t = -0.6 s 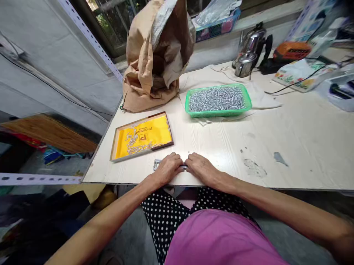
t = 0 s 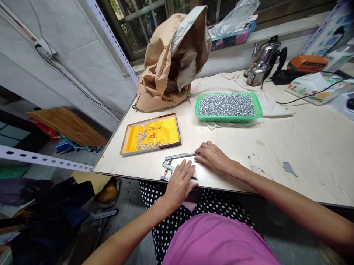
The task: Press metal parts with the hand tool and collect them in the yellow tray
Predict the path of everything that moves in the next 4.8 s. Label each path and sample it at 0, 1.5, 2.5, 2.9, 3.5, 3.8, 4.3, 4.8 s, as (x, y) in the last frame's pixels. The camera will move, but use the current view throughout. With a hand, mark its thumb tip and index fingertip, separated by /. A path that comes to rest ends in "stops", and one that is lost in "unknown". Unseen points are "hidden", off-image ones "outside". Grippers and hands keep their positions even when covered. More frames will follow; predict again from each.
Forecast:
silver metal press pliers: (177, 166) (171, 166) (175, 163) (176, 164) (177, 164) (177, 164) (178, 164) (184, 161)
left hand: (196, 183)/(196, 168) (147, 143)/(149, 147) (168, 171)/(167, 173) (169, 173)/(166, 178) (170, 173)/(166, 177) (169, 172)/(166, 177) (178, 171)/(179, 162) (190, 171)/(191, 155)
right hand: (195, 156)/(197, 155) (195, 128)/(195, 129) (187, 170)/(185, 171) (185, 171)/(186, 171) (185, 173)/(182, 149) (185, 170)/(180, 151) (185, 169)/(180, 154) (194, 172)/(194, 159)

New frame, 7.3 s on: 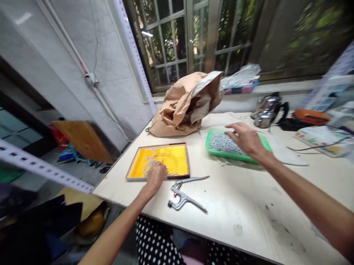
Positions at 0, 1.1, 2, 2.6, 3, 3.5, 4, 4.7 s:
silver metal press pliers: (185, 194) (185, 194) (184, 198) (184, 199) (184, 199) (192, 197) (187, 197) (185, 201)
left hand: (164, 169)/(164, 173) (177, 196)/(173, 197) (180, 212)/(173, 212) (180, 214)/(174, 214) (179, 204)/(174, 208) (197, 209)/(198, 189) (201, 203)/(196, 203) (220, 241)/(217, 217)
right hand: (224, 131)/(223, 129) (199, 202)/(198, 205) (199, 206)/(198, 208) (201, 213)/(196, 185) (200, 208)/(200, 194) (206, 214)/(202, 193) (203, 203)/(205, 204) (204, 181)/(205, 182)

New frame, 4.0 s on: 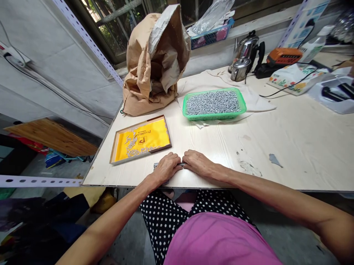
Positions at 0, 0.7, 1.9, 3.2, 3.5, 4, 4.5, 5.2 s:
left hand: (183, 167)/(179, 167) (198, 189)/(196, 173) (139, 151)/(142, 153) (162, 173)/(160, 175) (162, 176)/(160, 180) (163, 179)/(160, 182) (163, 179)/(159, 183) (180, 173)/(182, 156)
right hand: (183, 166)/(186, 166) (184, 148)/(186, 148) (190, 98)/(191, 95) (180, 170)/(180, 173) (180, 171)/(180, 173) (180, 180)/(175, 157) (184, 175)/(178, 154) (185, 176)/(182, 160)

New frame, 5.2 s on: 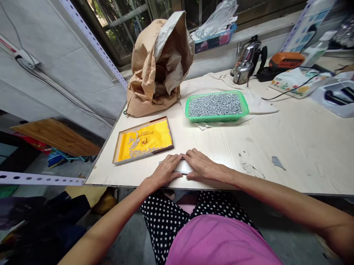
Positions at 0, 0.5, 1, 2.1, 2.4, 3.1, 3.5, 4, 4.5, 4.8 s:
silver metal press pliers: (177, 164) (177, 162) (172, 164) (165, 170) (166, 169) (169, 168) (168, 168) (168, 168) (169, 167) (172, 166)
small silver metal pin: hidden hidden hidden hidden hidden hidden hidden hidden (151, 170) (164, 175)
left hand: (182, 174)/(185, 157) (182, 170)/(181, 157) (183, 165)/(180, 165) (187, 181)/(190, 174) (189, 198)/(193, 193) (148, 149)/(149, 153) (140, 156)/(143, 158) (144, 172)/(146, 174) (149, 170)/(150, 170) (165, 175)/(164, 175)
right hand: (188, 176)/(184, 161) (187, 170)/(182, 155) (184, 164)/(186, 164) (162, 172)/(163, 172) (153, 177)/(156, 177) (192, 108)/(192, 105) (173, 175)/(175, 175) (173, 174)/(174, 174) (178, 174)/(176, 176) (183, 172)/(180, 175)

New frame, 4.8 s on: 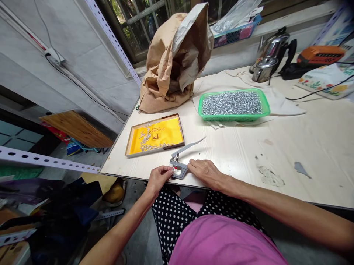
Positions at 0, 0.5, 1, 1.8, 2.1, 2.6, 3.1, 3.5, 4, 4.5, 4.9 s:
silver metal press pliers: (181, 163) (182, 163) (182, 165) (186, 162) (189, 160) (187, 163) (182, 165) stops
left hand: (176, 170)/(174, 171) (180, 172)/(175, 175) (180, 174)/(175, 177) (191, 168)/(190, 157) (194, 168)/(195, 154) (199, 164)/(196, 166) (206, 182)/(207, 169) (209, 186)/(207, 174) (173, 160)/(177, 160) (159, 147)/(160, 148) (163, 148)/(164, 149)
right hand: (194, 170)/(190, 172) (193, 167)/(191, 170) (198, 176)/(191, 150) (196, 169)/(190, 151) (203, 172)/(200, 155) (199, 164)/(201, 164) (202, 153)/(202, 151) (179, 166)/(178, 165) (176, 132)/(174, 135) (206, 134)/(204, 132) (193, 172)/(194, 173)

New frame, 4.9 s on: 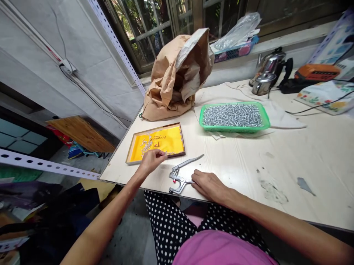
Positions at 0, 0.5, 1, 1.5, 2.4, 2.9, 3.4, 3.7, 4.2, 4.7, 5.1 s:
small silver metal pin: (167, 155) (173, 183) (174, 185) (174, 185) hidden hidden hidden hidden hidden hidden hidden
left hand: (165, 157)/(165, 158) (174, 184)/(173, 187) (176, 186)/(172, 189) (178, 188)/(173, 188) (196, 183)/(197, 166) (197, 176)/(194, 175) (199, 183)/(201, 170) (206, 194)/(208, 185) (208, 213)/(212, 206) (153, 154)/(154, 159) (156, 153)/(156, 157)
right hand: (194, 184)/(195, 185) (195, 181)/(194, 186) (195, 180)/(194, 183) (198, 187)/(192, 160) (197, 183)/(194, 166) (200, 174)/(200, 176) (201, 167)/(203, 165) (200, 157)/(202, 157) (169, 183)/(172, 183) (215, 101)/(212, 100) (196, 173)/(194, 172)

